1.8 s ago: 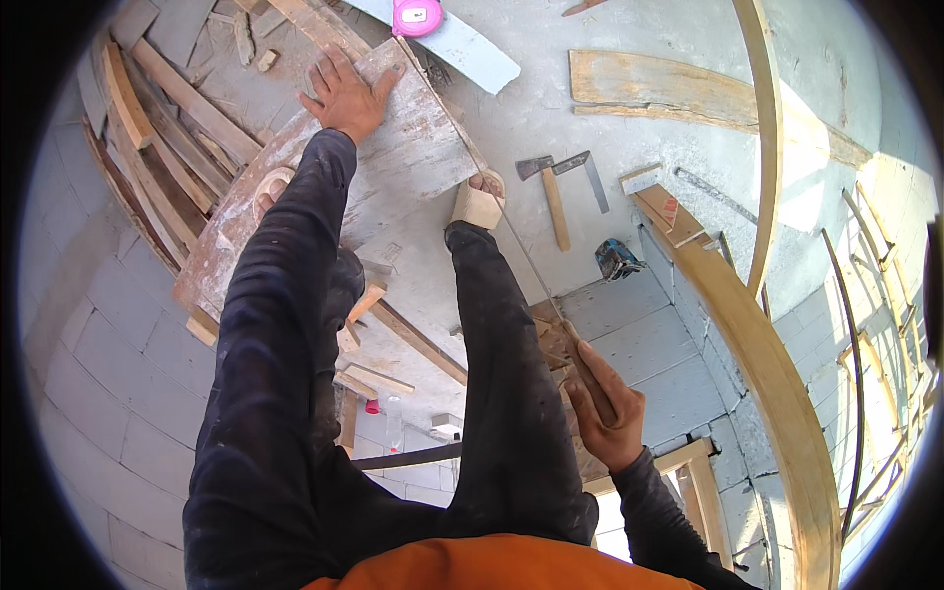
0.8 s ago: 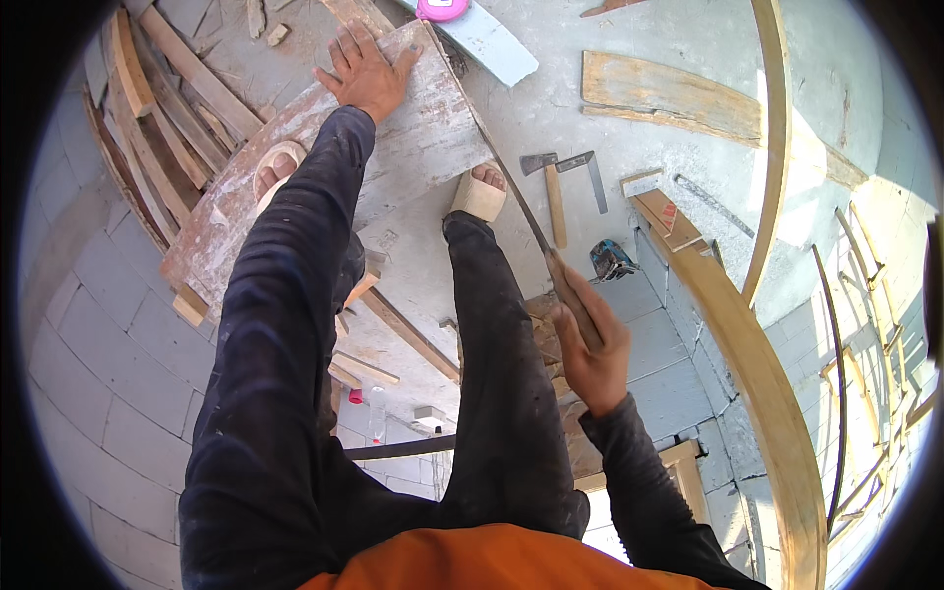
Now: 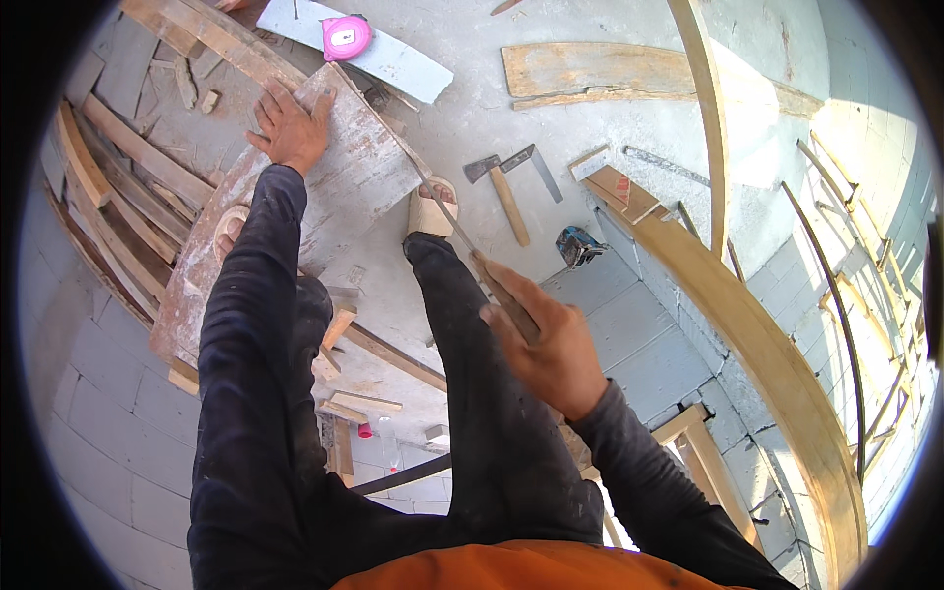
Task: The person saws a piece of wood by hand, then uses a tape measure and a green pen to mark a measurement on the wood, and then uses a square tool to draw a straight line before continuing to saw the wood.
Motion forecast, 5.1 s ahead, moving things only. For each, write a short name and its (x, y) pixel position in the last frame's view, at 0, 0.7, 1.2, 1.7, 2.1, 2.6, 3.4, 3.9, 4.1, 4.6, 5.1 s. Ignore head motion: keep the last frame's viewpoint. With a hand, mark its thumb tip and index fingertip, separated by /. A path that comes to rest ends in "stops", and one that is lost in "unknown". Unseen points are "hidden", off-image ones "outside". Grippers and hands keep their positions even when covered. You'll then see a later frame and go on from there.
hand saw with wooden handle: (448, 217) (456, 222) (444, 214) (474, 251) (450, 209) (435, 186) (434, 188) (472, 243) (552, 291) (537, 166) (539, 165)
left hand: (333, 94)/(268, 84) (335, 92)/(271, 78) (335, 89)/(272, 77) (334, 89)/(272, 74) (336, 91)/(277, 76) (338, 89)/(281, 72) (335, 89)/(277, 75) (329, 90)/(271, 77) (330, 91)/(270, 78) (300, 213)/(235, 161) (303, 218)/(237, 165)
right hand: (487, 302)/(489, 254) (499, 305)/(504, 257) (501, 321)/(506, 280) (507, 318)/(511, 280) (501, 313)/(504, 277) (489, 285)/(494, 251) (492, 285)/(496, 259) (502, 306)/(508, 280) (563, 350)/(574, 319) (490, 238)/(504, 204) (486, 250)/(503, 228)

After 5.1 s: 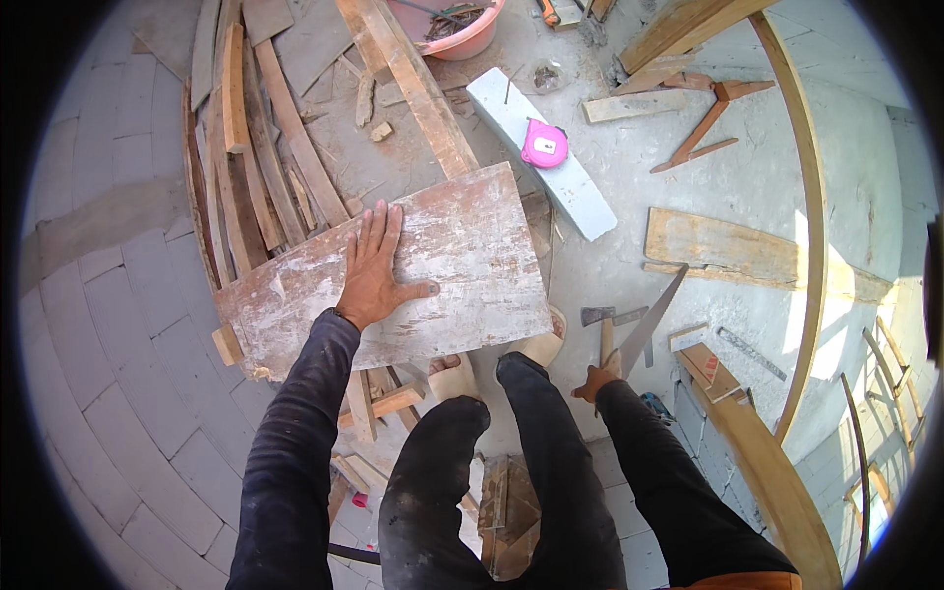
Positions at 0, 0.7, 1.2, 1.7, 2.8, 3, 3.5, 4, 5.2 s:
hand saw with wooden handle: (643, 327) (638, 301) (638, 301) (638, 301) (638, 301) (638, 301) (638, 301) (638, 301) hidden
pink tape measure: (544, 145) (544, 145) (544, 145) (544, 145) (544, 145) (544, 145) (544, 145) (544, 145) (619, 136)
green carpenter's pencil: hidden (428, 2) (428, 2) (428, 2) (428, 2) (432, 8) (440, 23) (424, 55) (542, 235)
pink plastic bucket with yellow handle: (447, 21) (447, 21) (447, 21) (470, 8) (502, 23) stops
left hand: (436, 293)/(395, 208) (454, 293)/(408, 211) (449, 268)/(394, 213) (470, 128)/(431, 127) (435, 213)/(398, 171) (436, 243)/(406, 200) (433, 239)/(408, 205) (429, 235)/(408, 195) (433, 241)/(386, 181)
right hand: (571, 392)/(591, 377) (634, 373)/(646, 364) (494, 30)/(519, 46) (517, 22)/(523, 35) (515, 14)/(517, 11) (525, 17)/(525, 16) (514, 6)/outside (534, 35)/(548, 30) (625, 124)/(630, 117)

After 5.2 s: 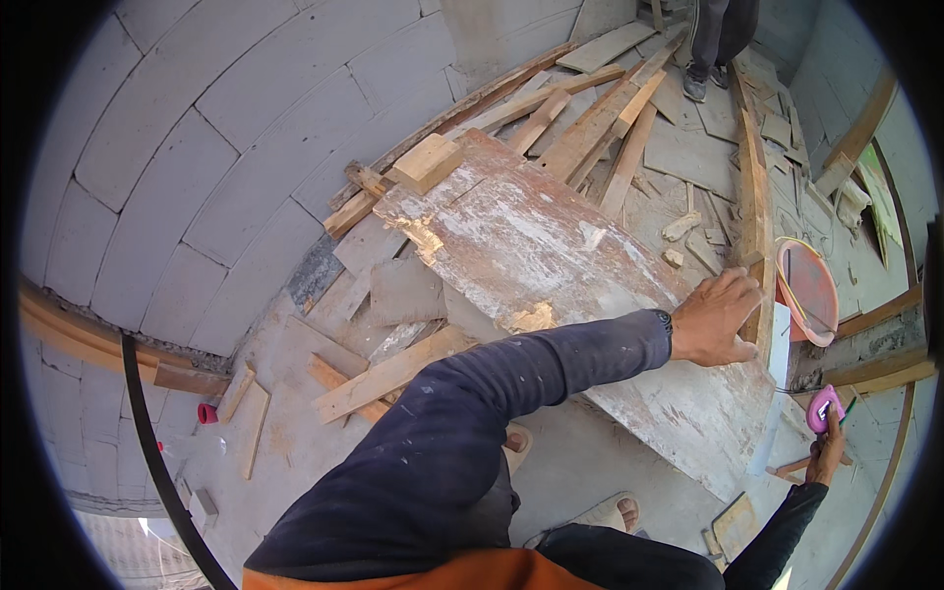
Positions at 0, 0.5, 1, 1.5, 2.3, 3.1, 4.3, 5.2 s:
pink tape measure: (824, 410) (684, 362) (357, 241) (338, 283) (528, 340) (595, 320) (559, 370) (442, 152)
green carpenter's pencil: (848, 409) (860, 382) (800, 447) (803, 435) (752, 382) (681, 274) (690, 336) (807, 363)
left hand: (753, 363)/(763, 294) (689, 364)/(697, 321) (350, 223)/(372, 215) (336, 263)/(363, 243) (515, 343)/(566, 328) (592, 361)/(623, 268) (579, 351)/(586, 339) (446, 143)/(424, 145)
right hand: (833, 405)/(830, 405) (789, 377)/(789, 373) (743, 442)/(736, 444) (747, 447)/(738, 450) (668, 401)/(662, 387) (620, 329)/(622, 327) (655, 357)/(672, 349) (770, 382)/(766, 397)

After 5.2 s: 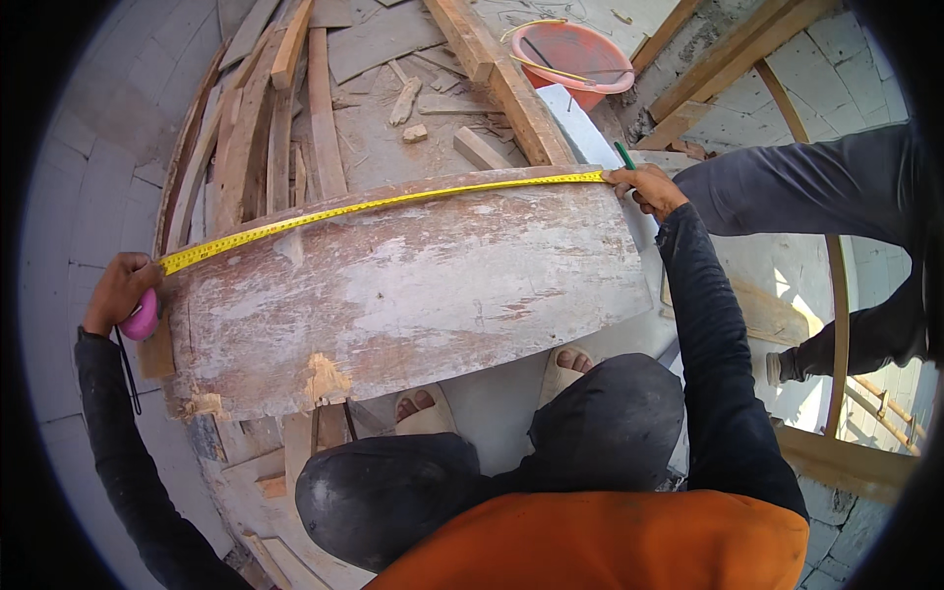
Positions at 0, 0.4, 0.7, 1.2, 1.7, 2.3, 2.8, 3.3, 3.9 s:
pink tape measure: (140, 314) (157, 295) (174, 298) (146, 301) (152, 279) (152, 305) (161, 295) (174, 291) (171, 294)
green carpenter's pencil: (625, 158) (637, 164) (644, 166) (633, 160) (634, 166) (646, 160) (361, 101) (252, 175) (252, 183)
left hand: (155, 269)/(147, 287) (176, 260)/(168, 272) (186, 270)/(173, 276) (165, 268)/(157, 270) (165, 266)/(156, 264) (166, 269)/(157, 264) (181, 264)/(172, 268) stops
right hand: (610, 177)/(618, 190) (626, 176)/(636, 183) (632, 180)/(637, 184) (616, 177)/(619, 183) (610, 178)/(611, 190) (631, 163)/(627, 179) (340, 94)/(349, 111) (228, 208)/(244, 206) (226, 215)/(247, 213)

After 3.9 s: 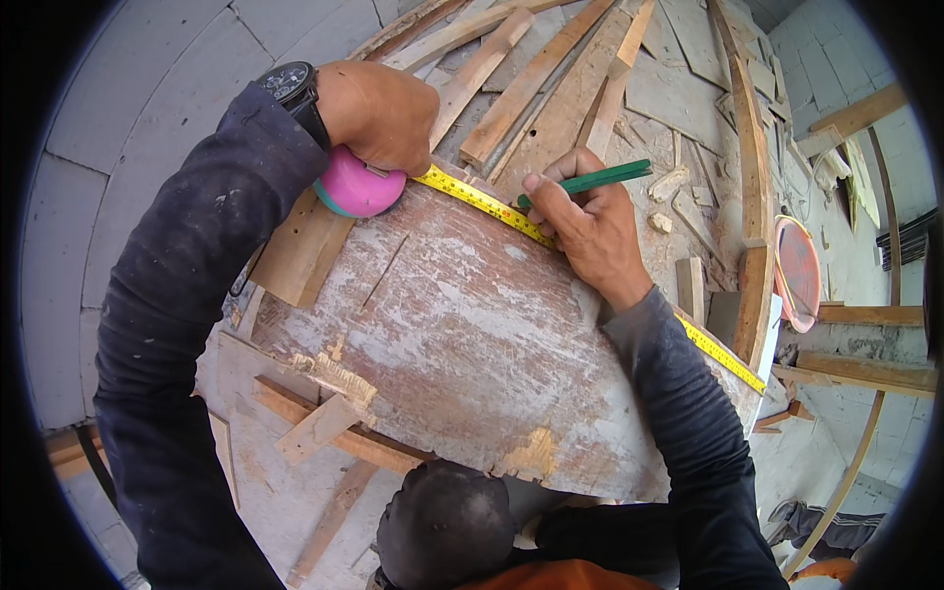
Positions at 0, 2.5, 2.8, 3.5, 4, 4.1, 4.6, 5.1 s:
pink tape measure: (360, 183) (316, 149) (408, 217) (651, 316) (809, 326) (815, 320) hidden hidden
green carpenter's pencil: (587, 181) (676, 321) (722, 335) (816, 388) (814, 355) (820, 349) hidden hidden
left hand: (411, 161)/(379, 150) (385, 116)/(381, 114) (466, 183)/(482, 155) (740, 259)/(704, 258) (827, 289)/(796, 285) (821, 327)/(789, 297) (194, 271)/(176, 234) (272, 229)/(302, 223)
right hand: (532, 181)/(542, 194) (675, 314)/(682, 303) (719, 330)/(732, 321) (821, 379)/(842, 372) (820, 344)/(812, 327) (823, 332)/(816, 324) (820, 346)/(818, 334) (752, 444)/(740, 438)

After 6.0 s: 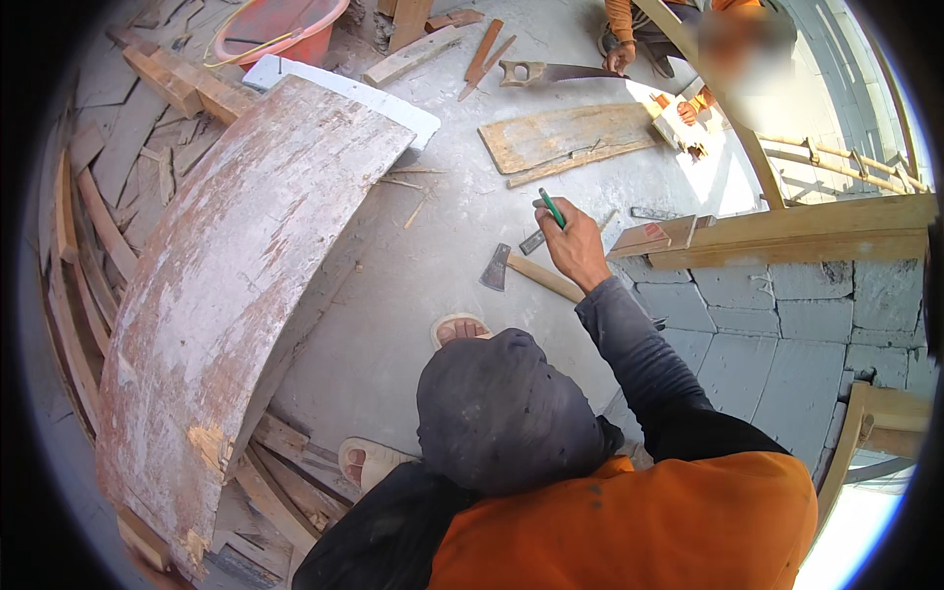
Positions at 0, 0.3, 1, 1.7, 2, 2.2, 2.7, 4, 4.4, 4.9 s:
green carpenter's pencil: (553, 209) (574, 255) (564, 226) hidden hidden (96, 453) (48, 343) (54, 357) (77, 357) (76, 361)
metal try square: (534, 240) (555, 243) (549, 227) (90, 157) (64, 391) (116, 404) (119, 412) (116, 394) (153, 386) (154, 387)
right hand: (546, 204)/(547, 197) (570, 265)/(579, 257) (556, 244)/(572, 231) (60, 259)/(82, 228) unknown

